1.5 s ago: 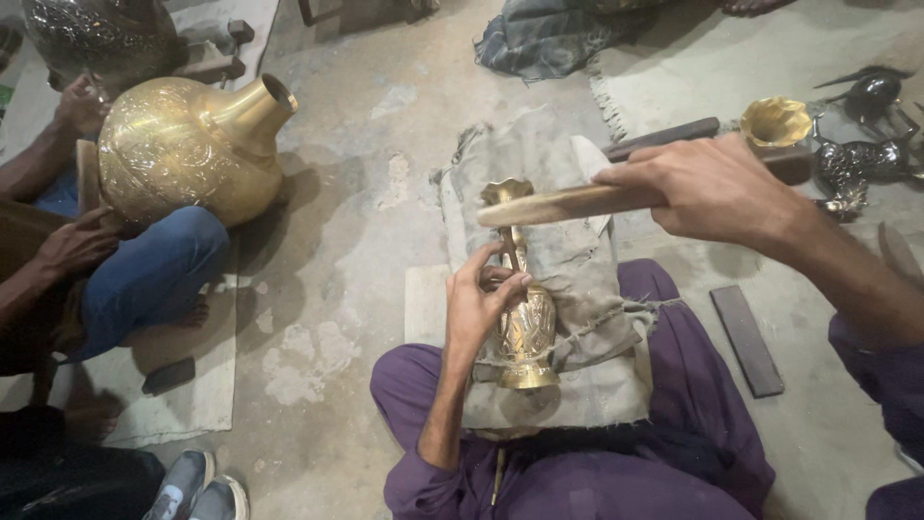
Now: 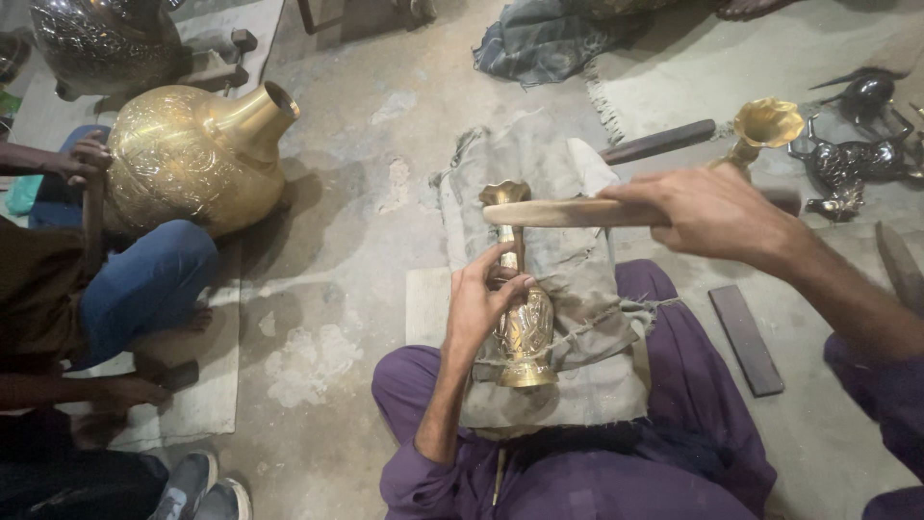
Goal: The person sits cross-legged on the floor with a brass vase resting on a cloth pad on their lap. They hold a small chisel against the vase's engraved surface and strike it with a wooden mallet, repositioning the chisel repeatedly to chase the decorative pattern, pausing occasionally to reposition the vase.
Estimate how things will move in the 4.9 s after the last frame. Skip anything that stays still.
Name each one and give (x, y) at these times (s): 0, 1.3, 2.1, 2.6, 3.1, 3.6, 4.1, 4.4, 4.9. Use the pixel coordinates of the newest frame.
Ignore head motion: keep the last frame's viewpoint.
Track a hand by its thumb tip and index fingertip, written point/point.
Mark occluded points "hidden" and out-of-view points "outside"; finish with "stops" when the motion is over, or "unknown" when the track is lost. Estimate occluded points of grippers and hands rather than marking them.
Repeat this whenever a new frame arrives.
wooden stick mallet: (638, 209) (635, 221) (638, 226) (642, 229) (654, 226) (643, 198) (642, 177) (647, 182) (658, 198)
small metal chisel: (518, 253) (520, 261) (526, 266) (529, 268) stops
left hand: (530, 279)/(515, 243) (530, 282)/(514, 245) (532, 288)/(521, 247) (529, 289)/(526, 251) (532, 290)/(530, 253) (530, 292)/(525, 256) stops
right hand: (660, 220)/(606, 194) (645, 237)/(599, 202) (653, 246)/(609, 201) (661, 244)/(622, 196) (657, 249)/(626, 205) (659, 254)/(633, 205) (656, 243)/(640, 193) (668, 256)/(638, 199) (663, 236)/(657, 185)

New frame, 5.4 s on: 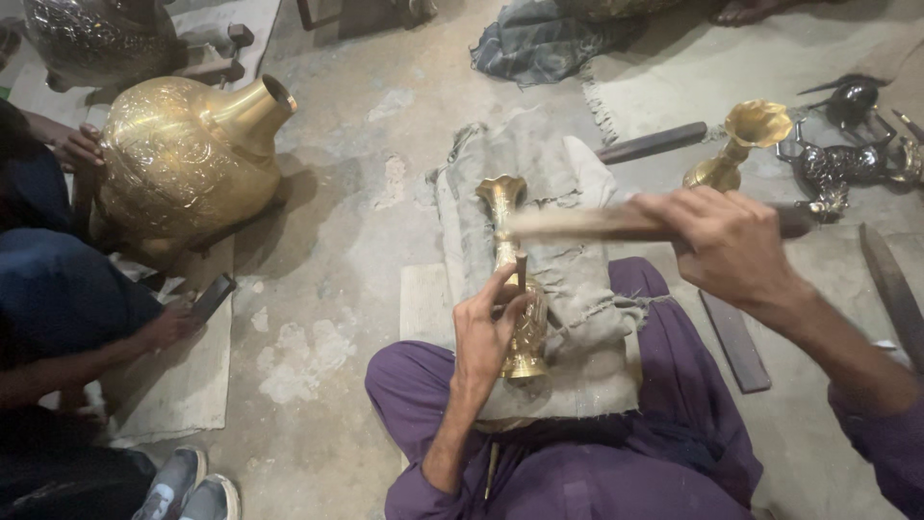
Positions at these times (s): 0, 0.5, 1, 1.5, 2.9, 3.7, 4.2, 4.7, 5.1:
wooden stick mallet: (650, 222) (658, 236) (656, 217) (661, 207) (700, 276) (660, 295) (665, 277) (701, 284) (643, 298)
small metal chisel: (520, 276) (520, 278) (519, 281) (520, 290) (395, 317) (548, 277) (561, 284) stops
left hand: (523, 299)/(515, 261) (524, 300)/(514, 267) (522, 303)/(512, 270) (527, 307)/(512, 276) (415, 322)/(376, 299) (543, 303)/(548, 262) (551, 306)/(567, 267) stops
right hand: (667, 233)/(641, 196) (676, 238)/(637, 212) (674, 238)/(632, 206) (671, 240)/(655, 196) (645, 335)/(654, 329) (635, 350)/(644, 329) (634, 337)/(650, 301) (659, 316)/(677, 298) (661, 332)/(675, 301)

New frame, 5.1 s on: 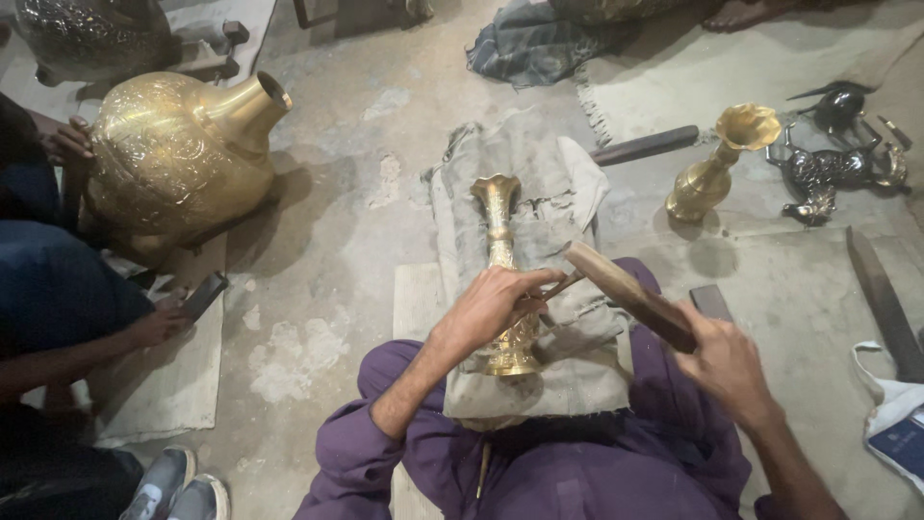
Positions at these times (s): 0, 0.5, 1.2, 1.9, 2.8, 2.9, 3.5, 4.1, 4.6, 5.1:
wooden stick mallet: (635, 299) (635, 305) (702, 298) (696, 301) (644, 308) (674, 306) (743, 288) (659, 316) (659, 314) (682, 217)
small metal chisel: (559, 287) (558, 289) (556, 293) (555, 295) (556, 300) (556, 300) (554, 302) (549, 302) (550, 306) (516, 287)
left hand: (545, 307)/(562, 272) (543, 308)/(562, 274) (537, 313)/(558, 278) (537, 315)/(557, 278) (533, 319)/(560, 287) (534, 320)/(559, 290) (530, 321)/(555, 289) (534, 322)/(557, 292) (532, 325)/(554, 293) (513, 309)/(512, 270)
right hand: (652, 333)/(666, 302) (649, 338)/(662, 309) (650, 333)/(666, 300) (652, 329)/(667, 307) (667, 338)/(674, 310) (669, 332)/(681, 307) (673, 332)/(681, 311) (696, 346)/(691, 311) (693, 339)/(690, 303) (669, 281)/(684, 229)

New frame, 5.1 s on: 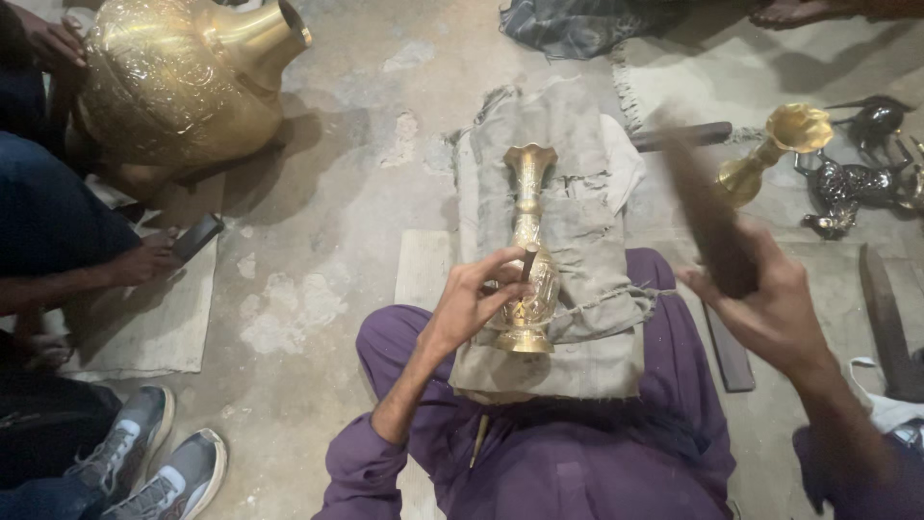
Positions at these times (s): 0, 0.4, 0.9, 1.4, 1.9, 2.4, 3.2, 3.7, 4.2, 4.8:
wooden stick mallet: (707, 214) (635, 243) (666, 212) (664, 234) (638, 248) (631, 262) (617, 238) (603, 229) (584, 278) (587, 316)
small metal chisel: (527, 266) (529, 268) (535, 276) (534, 277) (533, 278) (524, 289) (518, 287) (508, 285) (442, 341) (440, 321)
left hand: (521, 288)/(525, 248) (522, 289)/(527, 250) (525, 297)/(533, 260) (523, 296)/(531, 258) (522, 302)/(529, 266) (518, 301)/(524, 272) (514, 305)/(519, 273) (513, 301)/(506, 270) (462, 331)/(458, 309) (491, 364)/(496, 333)
right hand: (684, 277)/(708, 226) (664, 264)/(639, 226) (648, 273)/(637, 229) (649, 259)/(652, 226) (664, 261)/(647, 231) (641, 271)/(637, 231) (635, 270)/(616, 234) (622, 260)/(610, 217) (598, 343)/(587, 299) (571, 388)/(559, 332)

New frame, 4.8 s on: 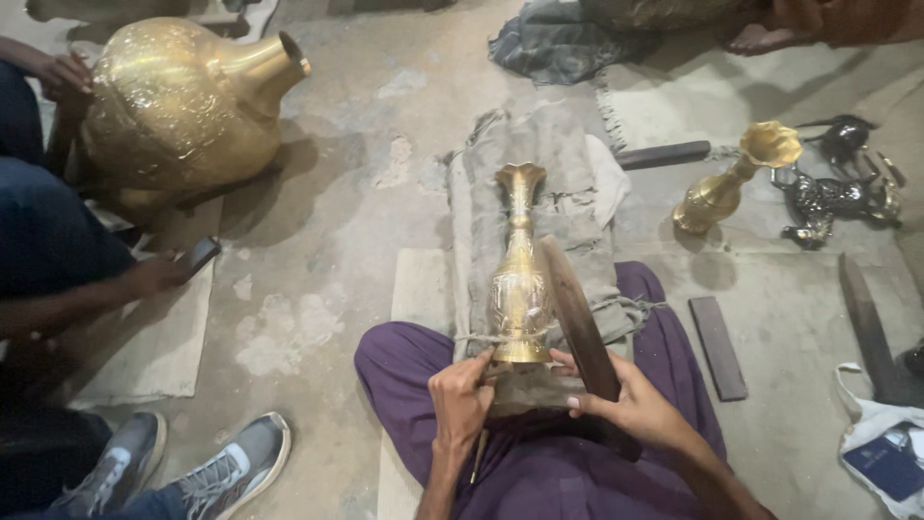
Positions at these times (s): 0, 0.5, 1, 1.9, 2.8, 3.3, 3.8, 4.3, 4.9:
wooden stick mallet: (580, 329) (650, 295) (624, 258) (645, 232) (592, 197) (561, 194) (526, 202) (566, 220) (605, 205)
small metal chisel: (436, 337) (433, 320) (469, 277) (487, 274) (484, 281) (481, 282) (481, 288) stops
left hand: (487, 380)/(491, 349) (445, 327)/(454, 317) (488, 287)/(464, 258) (505, 290)/(482, 260) (504, 295)/(477, 269) (503, 296)/(477, 274) (506, 301)/(473, 277) stops
right hand: (568, 402)/(554, 346) (600, 357)/(606, 328) (599, 342)/(601, 313) (655, 233)/(614, 215) (588, 205)/(526, 181) (575, 211)/(517, 179) (567, 204)/(512, 176) (572, 217)/(520, 193) (584, 222)/(530, 195)

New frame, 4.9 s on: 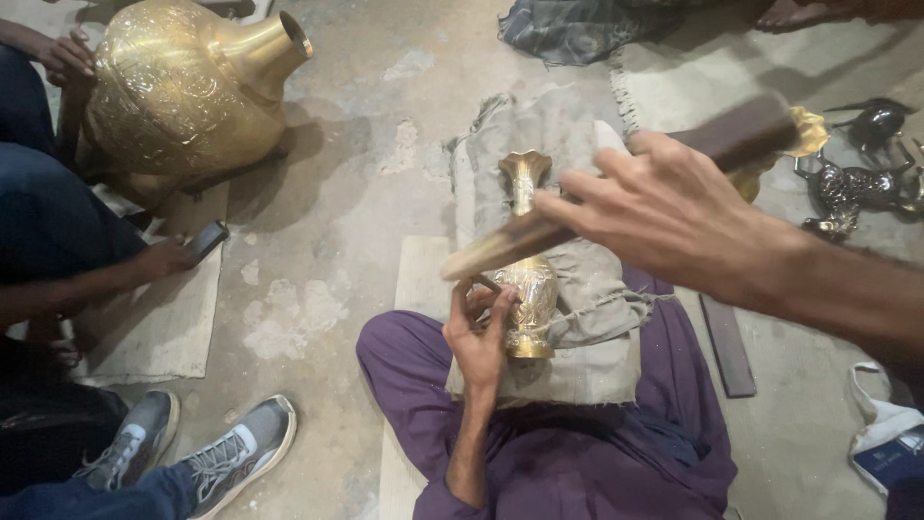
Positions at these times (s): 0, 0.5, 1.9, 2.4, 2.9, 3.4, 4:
wooden stick mallet: (614, 195) (616, 199) (630, 224) (654, 233) (653, 239) (610, 244) (687, 236)
small metal chisel: (487, 283) (487, 282) (491, 299) (495, 309) (499, 306) stops
left hand: (507, 294)/(480, 272) (510, 291)/(483, 272) (509, 298)/(493, 291) (515, 304)/(498, 293) stops
right hand: (591, 213)/(536, 184) (592, 210)/(537, 185) (591, 233)/(548, 212) (611, 239)/(569, 217) (624, 240)/(591, 216) (635, 247)/(600, 219) (644, 236)/(620, 214)

